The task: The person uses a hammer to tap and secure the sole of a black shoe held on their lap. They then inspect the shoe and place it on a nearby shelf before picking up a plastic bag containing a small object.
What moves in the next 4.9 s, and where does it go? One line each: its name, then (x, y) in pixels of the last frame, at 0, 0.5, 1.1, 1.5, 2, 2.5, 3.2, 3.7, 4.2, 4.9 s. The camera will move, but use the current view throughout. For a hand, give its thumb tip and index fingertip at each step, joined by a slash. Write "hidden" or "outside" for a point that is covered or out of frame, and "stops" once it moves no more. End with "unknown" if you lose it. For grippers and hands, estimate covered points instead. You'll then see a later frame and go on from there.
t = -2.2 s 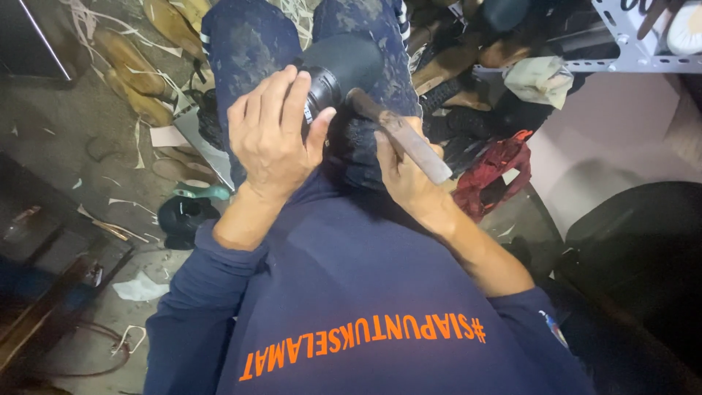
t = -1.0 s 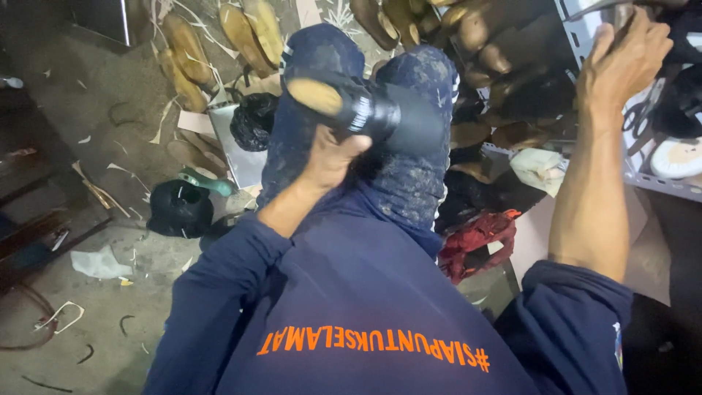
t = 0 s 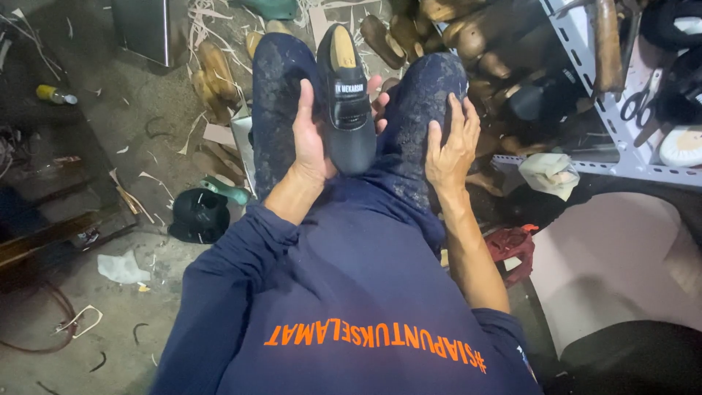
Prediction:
wooden-handled cobbler's hammer: (609, 38) (609, 38) (600, 20) (637, 54) (504, 148) (470, 131) (478, 126) (457, 149) (438, 130) (404, 107)
black shoe on a wooden last: (348, 101) (345, 110) (369, 120) (389, 102) (395, 105) (379, 98) (376, 94) (358, 104) (351, 101) (340, 87)
left hand: (304, 82)/(361, 78) (318, 93)/(365, 98) (347, 142)/(326, 93) (414, 133)/(416, 106) (420, 131)/(424, 108) (417, 130)/(417, 105) (386, 114)/(392, 92) (378, 131)/(377, 105) (368, 125)/(367, 99) (345, 102)/(343, 86)
right hand: (434, 121)/(451, 95) (434, 121)/(452, 95) (595, 29)/(620, 6) (607, 50)/(621, 46) (458, 133)/(464, 136) (446, 125)/(445, 120) (459, 129)/(457, 139) (424, 132)/(426, 131) (416, 122)/(421, 129) (398, 110)/(403, 109)

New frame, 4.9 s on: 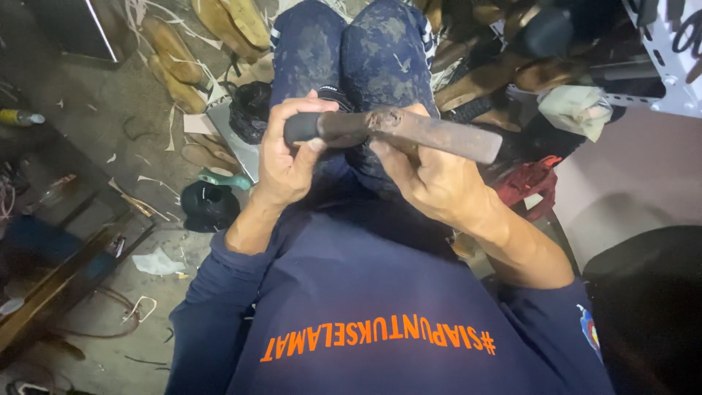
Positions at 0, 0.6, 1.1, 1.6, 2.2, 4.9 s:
wooden-handled cobbler's hammer: (397, 127) (480, 100) (415, 129) hidden hidden hidden
black shoe on a wooden last: (313, 121) (343, 135) (342, 130) (345, 168) (437, 146) hidden
left hand: (323, 136)/(317, 109) (340, 87)/(345, 75) (339, 83)/(346, 70) (354, 177)/(333, 124) (421, 157)/(406, 72) (260, 73)/(248, 40)
right hand: (389, 139)/(396, 133) (457, 105)/(456, 112) (410, 128)/(416, 116) outside (470, 176)/(470, 157) unknown

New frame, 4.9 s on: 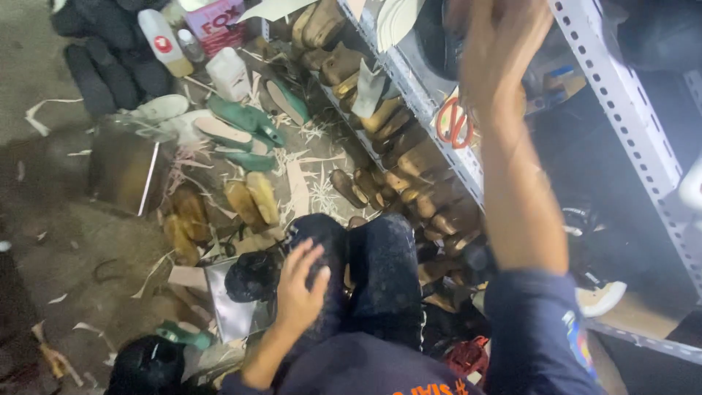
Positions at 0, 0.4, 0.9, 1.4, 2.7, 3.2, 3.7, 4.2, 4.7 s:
black strapped shoe upper: hidden (321, 269) (363, 274) (341, 283) hidden (459, 35) (459, 35) hidden hidden
black strapped shoe upper: hidden hidden hidden hidden hidden (668, 30) (537, 185) (430, 311) (413, 328)
left hand: (324, 269)/(319, 247) (313, 302)/(303, 273) (361, 350)/(348, 300) (368, 360)/(361, 325) (335, 293)/(334, 273) (322, 276)/(325, 265) (331, 283)/(335, 269) (416, 322)/(416, 283) (400, 335)/(398, 305)

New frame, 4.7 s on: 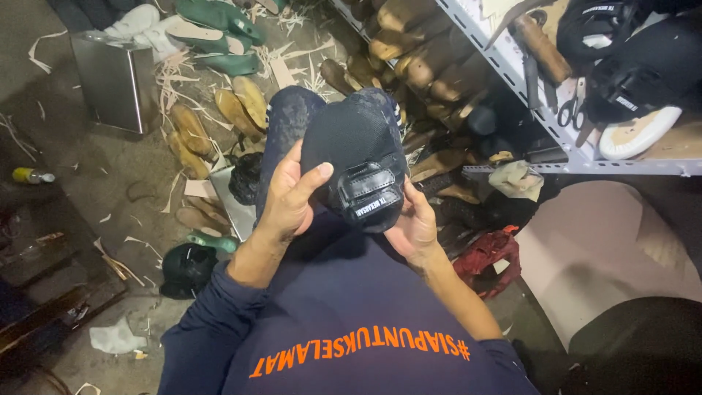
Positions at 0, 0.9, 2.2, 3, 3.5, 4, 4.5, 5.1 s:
black strapped shoe upper: (353, 162) (364, 190) (308, 216) (304, 183) (303, 187) (301, 184) (315, 186) (300, 183)
left hand: (328, 162)/(324, 131) (321, 235)/(316, 170) (345, 202)/(330, 172) (336, 213)/(336, 214) (344, 187)/(345, 196) (334, 184)/(336, 188) (330, 188)/(333, 200) (335, 182)/(325, 194)
right hand: (405, 183)/(390, 164) (399, 205)/(385, 178) (350, 256)/(348, 238) (351, 177)/(351, 169) (352, 177)/(350, 171) (344, 182)/(350, 169) (360, 168)/(356, 162) (349, 184)/(346, 176)

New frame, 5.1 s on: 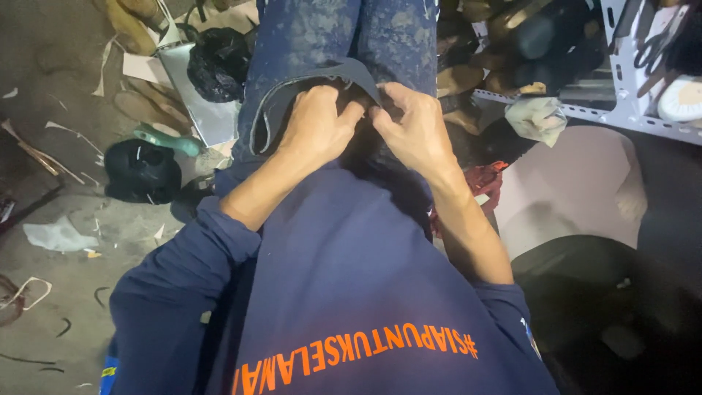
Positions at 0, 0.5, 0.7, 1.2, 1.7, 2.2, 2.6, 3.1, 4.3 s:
black strapped shoe upper: (313, 97) (313, 80) (311, 83) (311, 83) (334, 107) (311, 95) (317, 106) stops
left hand: (361, 103)/(343, 116) (333, 95)/(316, 109) (359, 91)/(346, 96) (344, 103)/(322, 123) (321, 100)/(297, 113) (366, 103)/(344, 79) (343, 104)/(348, 100) (376, 102)/(362, 109) (367, 108)/(352, 111)
right hand: (379, 109)/(375, 95) (365, 105)/(369, 74) (382, 107)/(369, 73) (380, 109)/(361, 81) (387, 108)/(389, 78) (389, 95)/(380, 87) (389, 95)/(382, 84) (380, 101)/(374, 92) (379, 104)/(376, 96)

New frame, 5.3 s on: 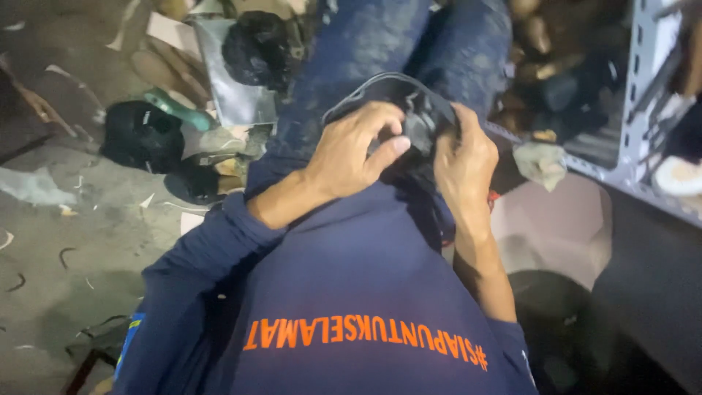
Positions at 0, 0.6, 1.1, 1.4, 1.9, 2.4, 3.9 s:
black strapped shoe upper: (397, 115) (362, 98) (361, 88) (365, 90) (376, 88) (381, 84) (351, 113)
left hand: (407, 137)/(395, 127) (393, 111)/(381, 112) (402, 90)/(389, 92) (394, 95)/(383, 96) (411, 88)/(396, 82) (387, 103)/(389, 91) (340, 139)/(332, 153)
right hand: (445, 135)/(444, 105) (417, 105)/(430, 89) (423, 81)/(424, 68) (416, 120)/(432, 73) (449, 93)/(450, 78) (396, 142)/(394, 135) (384, 113)/(385, 97)

